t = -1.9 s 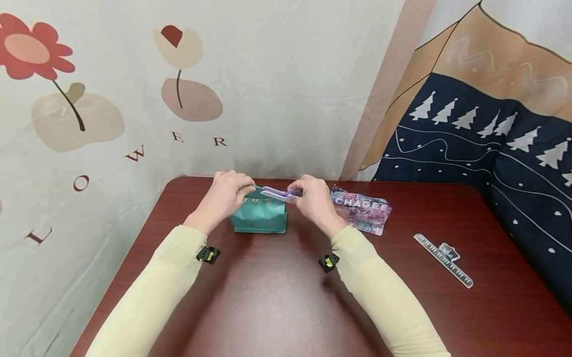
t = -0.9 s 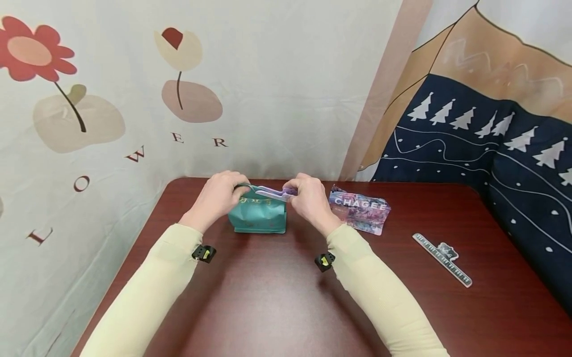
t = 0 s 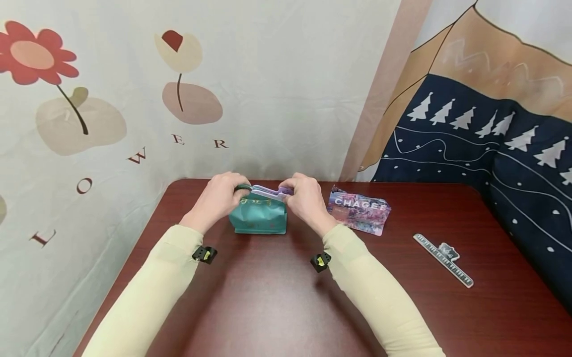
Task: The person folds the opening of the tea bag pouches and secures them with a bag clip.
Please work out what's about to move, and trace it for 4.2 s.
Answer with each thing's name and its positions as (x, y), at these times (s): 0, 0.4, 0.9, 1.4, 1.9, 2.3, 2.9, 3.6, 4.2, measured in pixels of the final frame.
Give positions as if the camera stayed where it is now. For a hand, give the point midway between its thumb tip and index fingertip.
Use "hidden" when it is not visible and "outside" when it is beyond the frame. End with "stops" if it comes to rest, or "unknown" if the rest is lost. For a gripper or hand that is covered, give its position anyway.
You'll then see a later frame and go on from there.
right hand: (273, 194) (272, 193) (270, 193) (268, 192) (267, 192) (265, 191) stops

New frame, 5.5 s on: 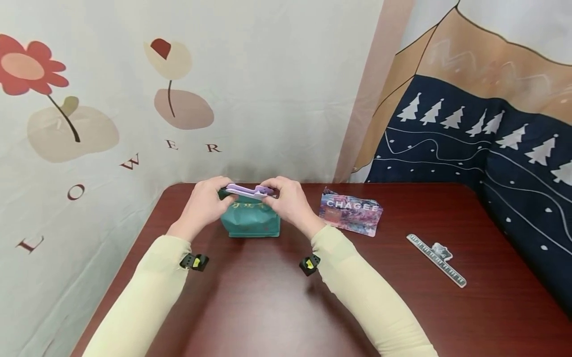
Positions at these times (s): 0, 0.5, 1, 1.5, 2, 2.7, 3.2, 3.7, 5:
pink patterned CHAGEE pouch: (350, 212) (350, 212) (350, 212) (350, 212) (350, 212) (345, 211) (353, 212) (359, 214) (363, 216)
left hand: (228, 194) (233, 191) (249, 186) (268, 187) (289, 187) (316, 197) (332, 201) (341, 203) (348, 203)
right hand: (252, 195) (266, 197) (285, 201) (303, 203) (326, 200) (343, 201) (356, 202) (362, 202) (364, 207)

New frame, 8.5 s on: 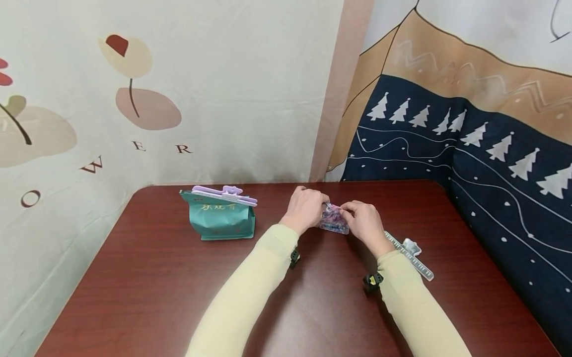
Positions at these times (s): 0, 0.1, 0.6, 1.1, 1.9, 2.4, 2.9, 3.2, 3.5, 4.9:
right hand: (333, 210) (333, 210) (333, 211) (338, 213) (338, 215) (340, 215) (340, 213) (340, 213) (340, 214) (363, 221)

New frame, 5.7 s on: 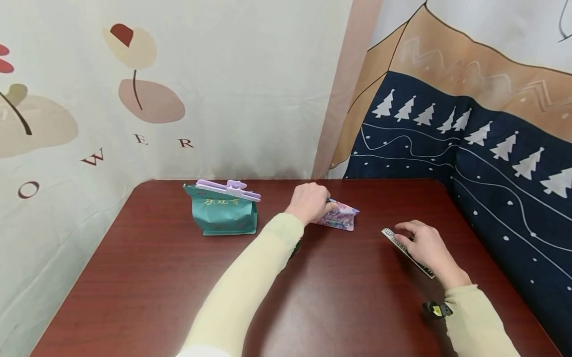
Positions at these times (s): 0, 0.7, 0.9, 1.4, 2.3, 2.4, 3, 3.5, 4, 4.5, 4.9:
white piano-key bag clip: (407, 252) (408, 252) (408, 252) (409, 251) (407, 251) (408, 250) (402, 243) (398, 234) (393, 226) (387, 221) (384, 218)
right hand: (388, 233) (401, 240) (404, 243) (408, 243) (406, 248) (405, 248) (400, 238) (394, 235) (390, 229) (384, 224) (381, 221)

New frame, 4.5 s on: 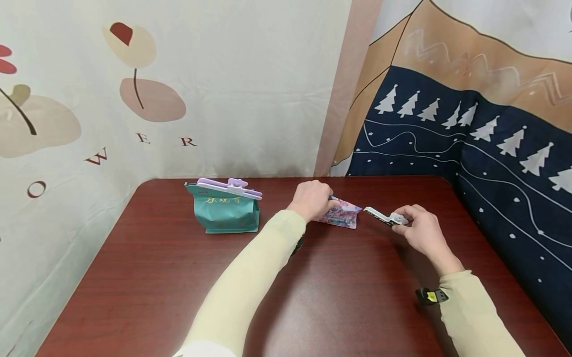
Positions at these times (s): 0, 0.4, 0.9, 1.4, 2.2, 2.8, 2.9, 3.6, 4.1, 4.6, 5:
white piano-key bag clip: (389, 219) (386, 217) (383, 215) (382, 215) (379, 215) (375, 214) (374, 213) (371, 213) (368, 212) (365, 210) (364, 208)
right hand: (387, 223) (384, 219) (382, 216) (380, 216) (378, 215) (374, 214) (373, 214) (369, 213) (367, 212) (365, 210) (363, 209)

